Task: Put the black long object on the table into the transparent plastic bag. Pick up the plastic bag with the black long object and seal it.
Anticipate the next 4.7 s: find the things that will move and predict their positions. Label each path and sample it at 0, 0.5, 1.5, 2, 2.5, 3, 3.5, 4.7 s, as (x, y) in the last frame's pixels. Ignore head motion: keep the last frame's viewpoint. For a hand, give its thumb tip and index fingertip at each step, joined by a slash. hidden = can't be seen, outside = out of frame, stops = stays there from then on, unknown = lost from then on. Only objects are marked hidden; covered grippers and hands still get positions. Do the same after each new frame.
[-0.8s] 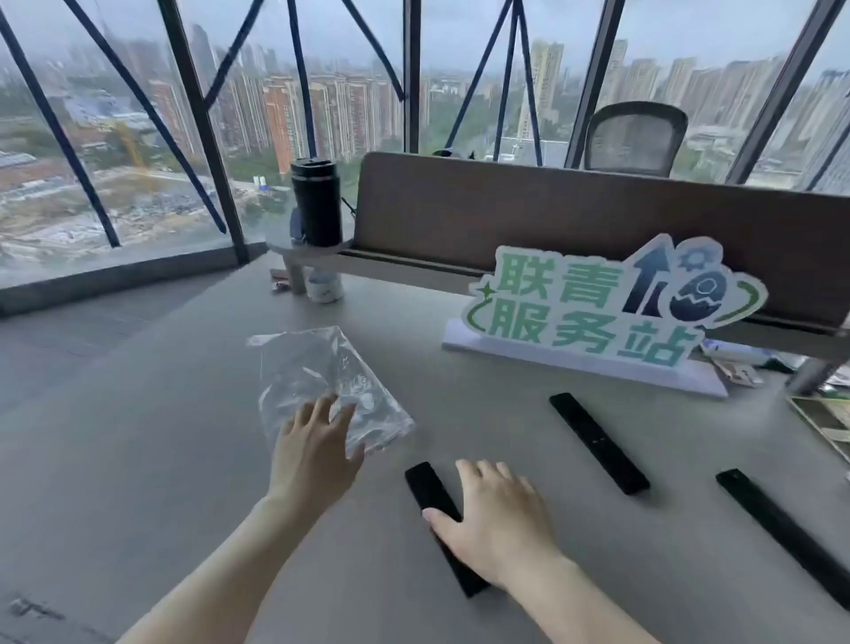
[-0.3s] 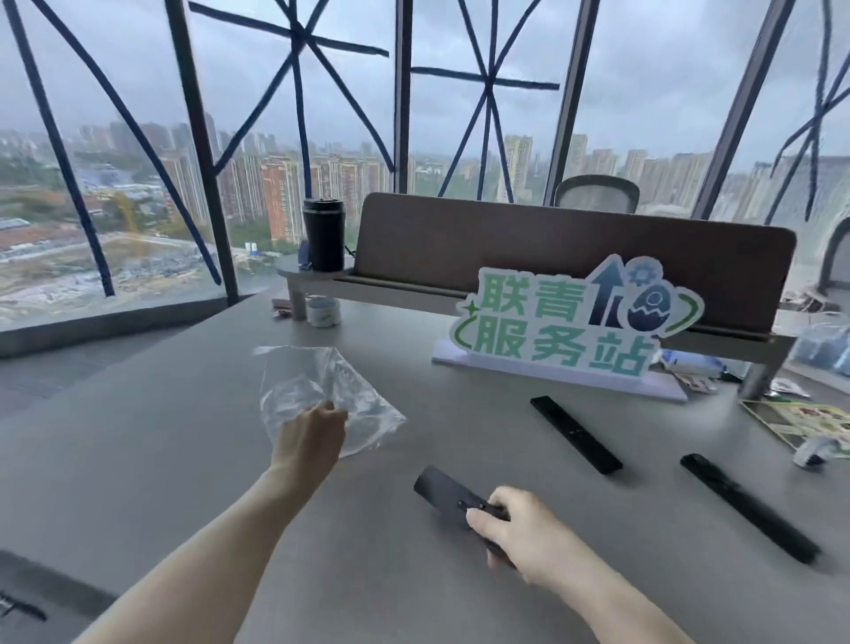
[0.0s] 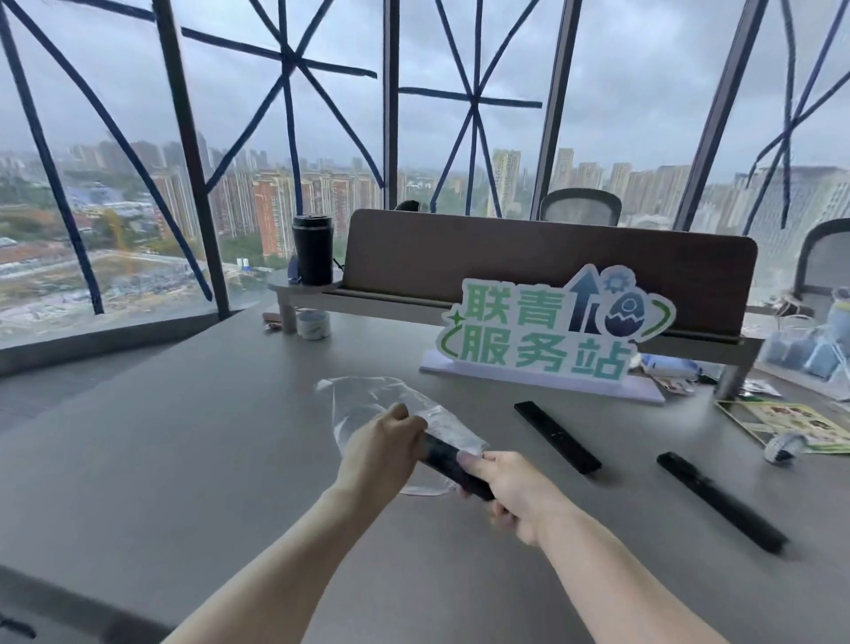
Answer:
transparent plastic zip bag: (396, 428) (420, 436) (446, 447) (442, 451) (436, 456) (426, 463) (464, 425) (538, 476)
long black remote control: (558, 437) (560, 435) (507, 480) (507, 480) hidden hidden hidden hidden
long black remote control: (721, 501) (721, 501) (721, 501) (703, 498) (476, 488) hidden hidden hidden
left hand: (410, 437)/(411, 445) (432, 443)/(441, 436) (498, 433)/(501, 427) (498, 471)/(505, 466) (466, 451)/(472, 443) (411, 539)/(425, 477) (410, 305)/(407, 303) (504, 337)/(509, 339)
right hand: (457, 456)/(460, 477) (582, 448)/(596, 446) (590, 476)/(576, 487) (712, 522)/(727, 534) (496, 490)/(491, 497) (518, 482)/(506, 468) (565, 320)/(548, 309) (527, 337)/(537, 345)

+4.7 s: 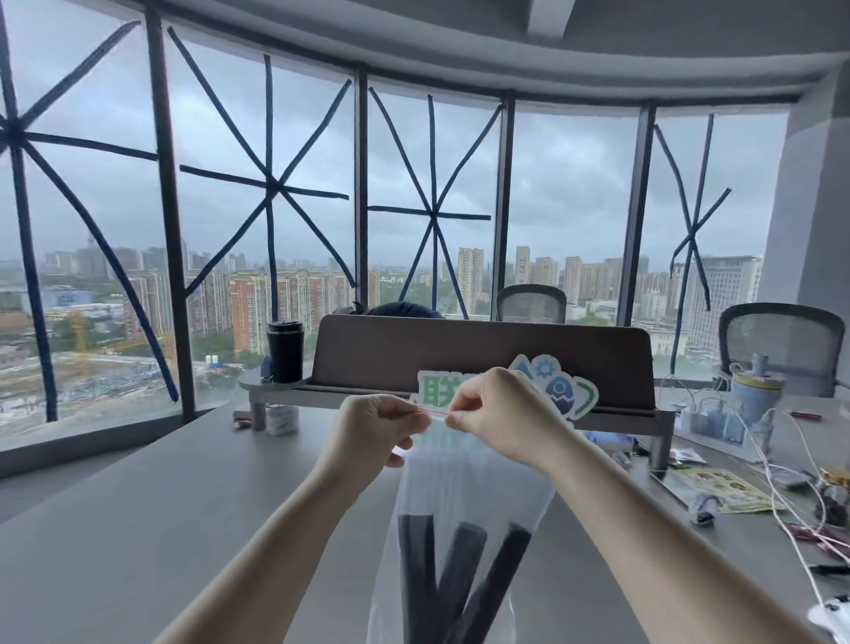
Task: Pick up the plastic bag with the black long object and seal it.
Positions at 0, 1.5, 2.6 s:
transparent plastic zip bag: (458, 531) (393, 490) (312, 452)
left hand: (426, 418)/(429, 420) (354, 375)/(359, 380) (255, 422)/(263, 427)
right hand: (442, 417)/(450, 423) (489, 421)/(489, 434) (362, 450)/(361, 460)

